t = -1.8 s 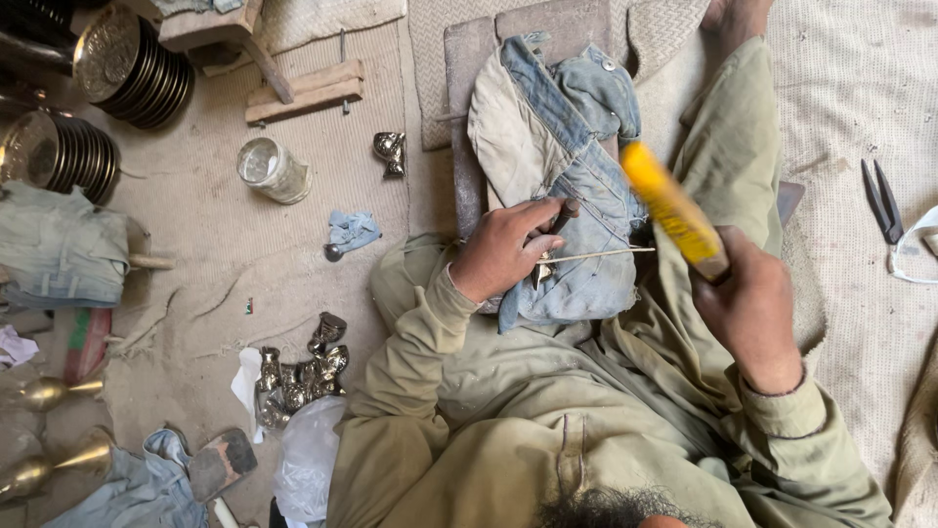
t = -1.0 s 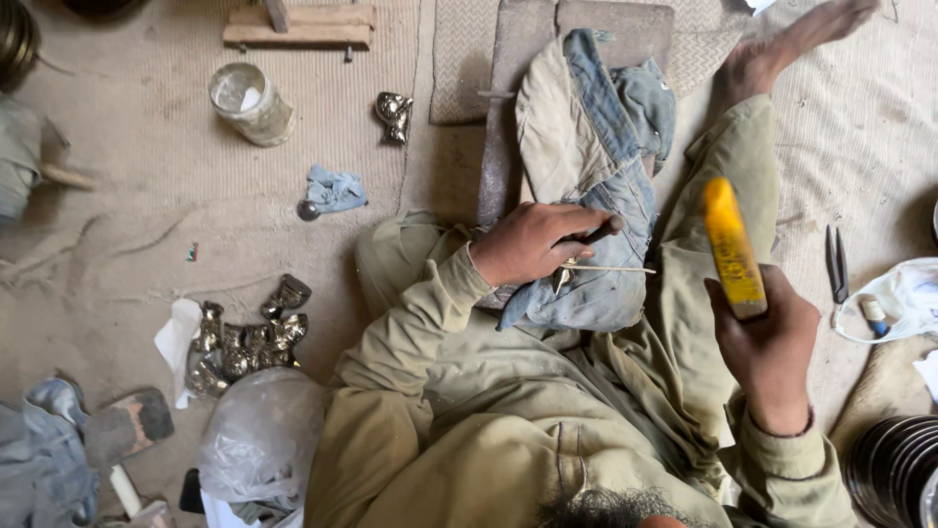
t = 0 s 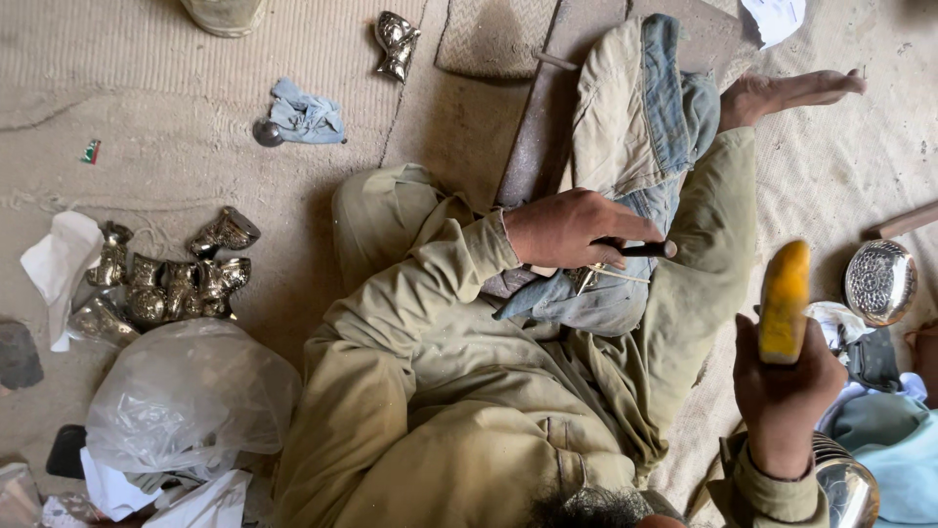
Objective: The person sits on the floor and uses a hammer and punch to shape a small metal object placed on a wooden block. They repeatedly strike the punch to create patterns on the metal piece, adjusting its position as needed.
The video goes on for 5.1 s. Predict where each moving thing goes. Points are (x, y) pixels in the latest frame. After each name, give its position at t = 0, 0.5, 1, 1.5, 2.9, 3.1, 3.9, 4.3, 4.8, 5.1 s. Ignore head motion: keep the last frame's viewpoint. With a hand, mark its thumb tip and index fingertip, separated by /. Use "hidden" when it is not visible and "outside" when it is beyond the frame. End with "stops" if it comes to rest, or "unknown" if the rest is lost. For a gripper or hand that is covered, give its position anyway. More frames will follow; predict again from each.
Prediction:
yellow wooden mallet stick: (783, 305) (741, 292) (725, 293) (712, 228) (659, 195) (708, 182) (728, 243) (755, 244) (708, 229) (716, 229)
dark steel punch: (642, 249) (645, 248) (636, 253) (597, 164) (598, 188) (587, 186) (679, 194) (672, 201) (675, 194) (666, 200)
small engraved metal cup: (585, 274) (585, 274) (585, 274) (585, 274) (617, 218) (614, 210) (608, 235) (595, 237) stops
left hand: (623, 272)/(665, 241) (632, 272)/(670, 245) (628, 275)/(660, 250) (594, 187)/(604, 161) (591, 202)/(613, 167) (580, 194)/(615, 152) (655, 222)/(698, 174) (651, 224)/(684, 183) (652, 223)/(689, 182) (643, 226)/(675, 185)
right hand: (753, 328)/(766, 321) (761, 326)/(773, 318) (774, 341)/(776, 323) (649, 268)/(677, 250) (649, 213)/(670, 194) (646, 210)/(667, 183) (685, 280)/(714, 260) (716, 272)/(739, 263) (716, 274)/(727, 266) (718, 272)/(727, 270)

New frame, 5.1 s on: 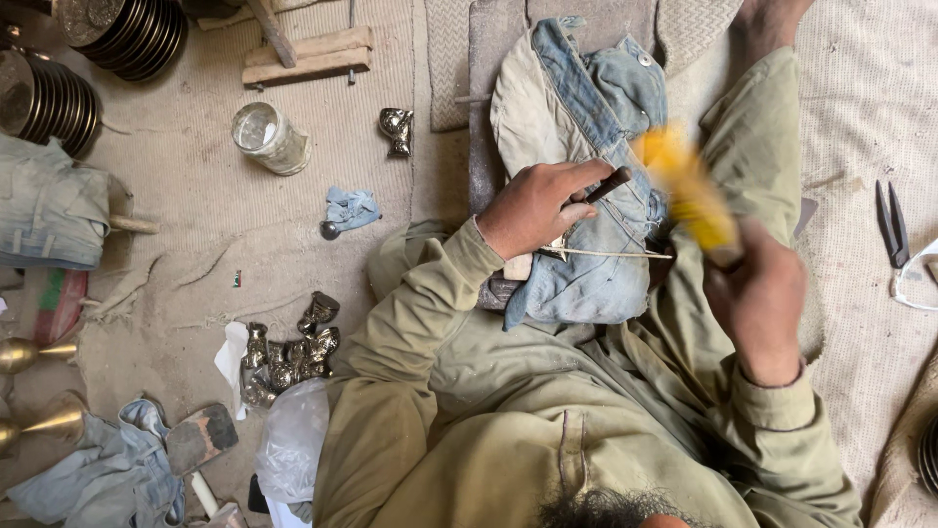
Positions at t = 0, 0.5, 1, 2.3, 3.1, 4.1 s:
yellow wooden mallet stick: (689, 195) (707, 188) (663, 198) (692, 192) (713, 195) (678, 217)
dark steel punch: (605, 186) (598, 190) (592, 193) (595, 191) (589, 199) (578, 204)
left hand: (593, 217)/(607, 170) (590, 217)/(607, 172) (588, 219)/(602, 170) (588, 216)/(609, 174) (585, 215)/(602, 186) (576, 221)/(587, 188)
right hand: (708, 239)/(718, 233) (715, 233)/(727, 222) (698, 237)/(705, 223) (707, 237)/(718, 220) (707, 238)/(713, 217) (708, 246)/(698, 226)

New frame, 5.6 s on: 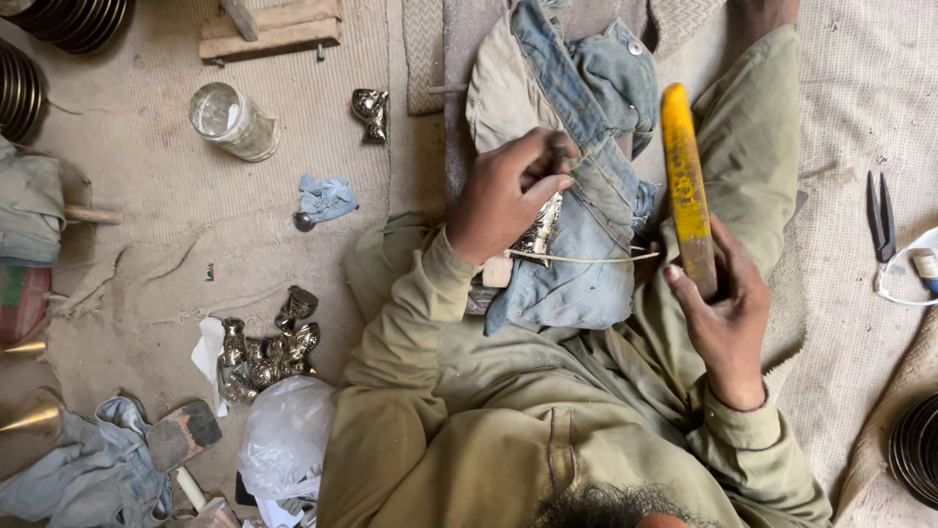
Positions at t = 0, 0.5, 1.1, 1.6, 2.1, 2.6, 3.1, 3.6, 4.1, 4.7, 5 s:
yellow wooden mallet stick: (687, 192) (735, 131) (687, 130) (676, 144) (711, 120) (742, 109) (603, 151) (580, 161) (624, 190) (637, 225) (601, 220)
dark steel punch: (557, 154) (590, 141) (595, 139) (593, 138) (592, 143) (598, 145) (484, 156) (508, 181) (496, 188) (541, 210) (531, 219)
left hand: (570, 182)/(568, 149) (589, 173)/(596, 119) (588, 175)/(601, 120) (590, 174)/(601, 120) (588, 177)/(599, 120) (593, 176)/(610, 122) (492, 178)/(492, 142) (517, 201)/(511, 159) (507, 195)/(504, 172) (551, 225)/(548, 193) (550, 224)/(543, 203)
right hand: (665, 273)/(704, 219) (735, 204)/(754, 170) (717, 199)/(742, 175) (704, 195)/(728, 166) (722, 199)/(742, 175) (730, 213)/(759, 190) (576, 249)/(582, 212) (551, 257)/(566, 207) (590, 271)/(607, 251) (653, 257)/(666, 237) (675, 262)/(674, 228)

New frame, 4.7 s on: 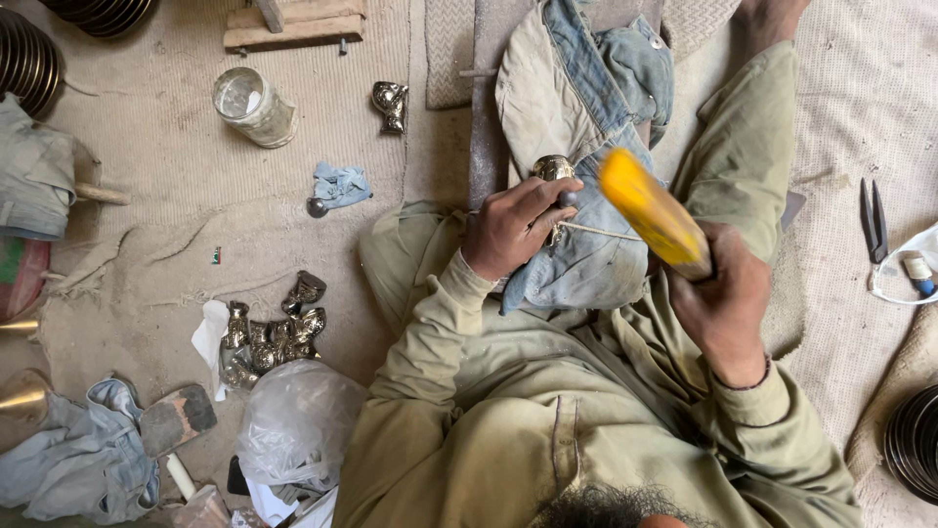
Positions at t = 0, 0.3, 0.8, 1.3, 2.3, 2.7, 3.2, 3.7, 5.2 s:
yellow wooden mallet stick: (655, 214) (619, 210) (630, 196) (620, 198) (624, 204) (616, 211) (643, 228) (697, 224) (674, 218)
dark steel punch: (563, 198) (552, 208) (557, 198) (554, 203) (549, 209) (544, 215) (562, 215) (529, 176) (584, 206)
left hand: (571, 214)/(571, 181) (570, 213)/(565, 192) (565, 212)/(562, 189) (568, 214)/(558, 196) (570, 225)/(564, 197) (568, 226)/(566, 199) (566, 229)/(571, 200) (541, 188)/(540, 167) (589, 225)/(594, 197)
right hand: (670, 246)/(684, 226) (690, 252)/(692, 217) (704, 231)/(701, 216) (694, 229)/(689, 207) (709, 235)/(692, 214) (702, 240)/(678, 208) (712, 247)/(687, 220) (658, 266)/(692, 248) (668, 254)/(696, 239)

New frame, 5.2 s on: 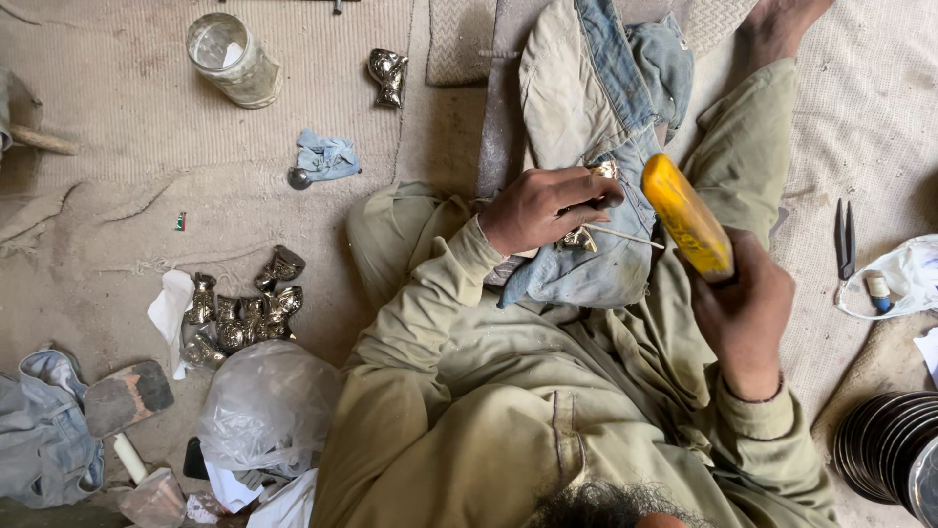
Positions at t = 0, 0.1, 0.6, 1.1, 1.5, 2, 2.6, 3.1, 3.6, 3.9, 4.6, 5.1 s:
yellow wooden mallet stick: (689, 220) (714, 222) (724, 255) (708, 234) (706, 219) (695, 229) (718, 223) (667, 213) (621, 229) (556, 281) (694, 281) (743, 260)
dark steel punch: (604, 199) (605, 200) (605, 212) (607, 208) (603, 201) (604, 198) (601, 198) (588, 196) (602, 160) (566, 154) (565, 175) (523, 170)
left hand: (606, 219)/(617, 191) (604, 220)/(620, 188) (601, 228)/(618, 201) (600, 224)/(621, 192) (593, 219)/(616, 185) (598, 219)/(618, 177) (595, 219)/(615, 182) (587, 213)/(607, 192) (588, 179)/(604, 142) (573, 169)/(583, 146) (558, 185)/(568, 162) (540, 185)/(536, 161)
right hand: (679, 256)/(708, 243) (689, 248)/(719, 241) (737, 265)/(735, 232) (736, 258)/(733, 234) (731, 243)/(730, 223) (740, 254)/(734, 221) (740, 250)/(740, 229) (723, 261)/(721, 242) (582, 259)/(598, 249) (586, 272)/(591, 255) (645, 290)/(661, 279) (884, 366)/(903, 367)

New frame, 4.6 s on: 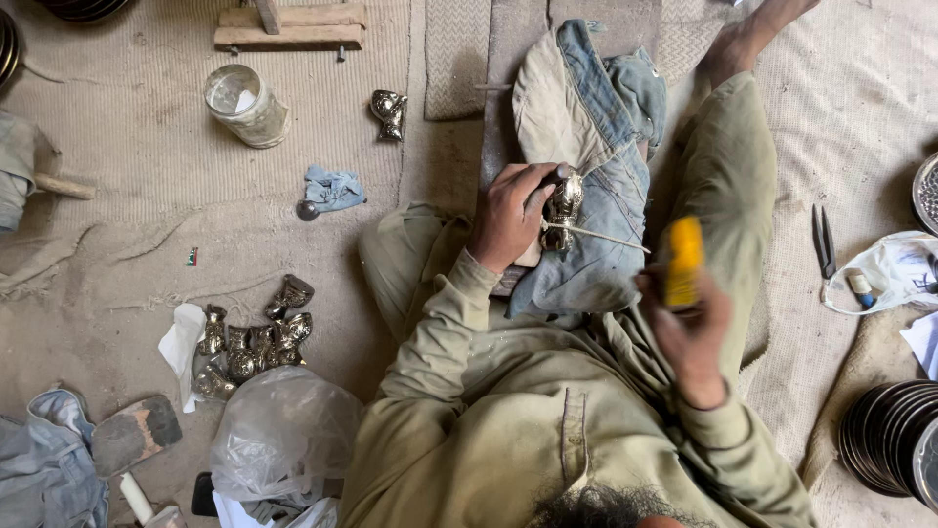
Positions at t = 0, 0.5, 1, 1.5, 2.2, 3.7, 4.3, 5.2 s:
yellow wooden mallet stick: (682, 264) (724, 242) (769, 219) (816, 195) (670, 66) (663, 92) (654, 100) (670, 111)
dark steel punch: (555, 176) (518, 173) (539, 156) (578, 130) (585, 126) (585, 127) (575, 131) (579, 138)
left hand: (550, 186)/(558, 164) (533, 187)/(529, 165) (560, 179)/(552, 154) (601, 150)/(584, 121) (602, 148)/(583, 110) (602, 148)/(591, 117) (592, 152)/(579, 110) (593, 161)/(584, 124)
right hand: (637, 277)/(651, 265) (868, 337)/(886, 336) (849, 326)/(854, 326) (779, 264)/(814, 224) (738, 88)/(719, 67) (756, 85)/(725, 60) (755, 143)/(710, 100) (747, 161)/(713, 124)

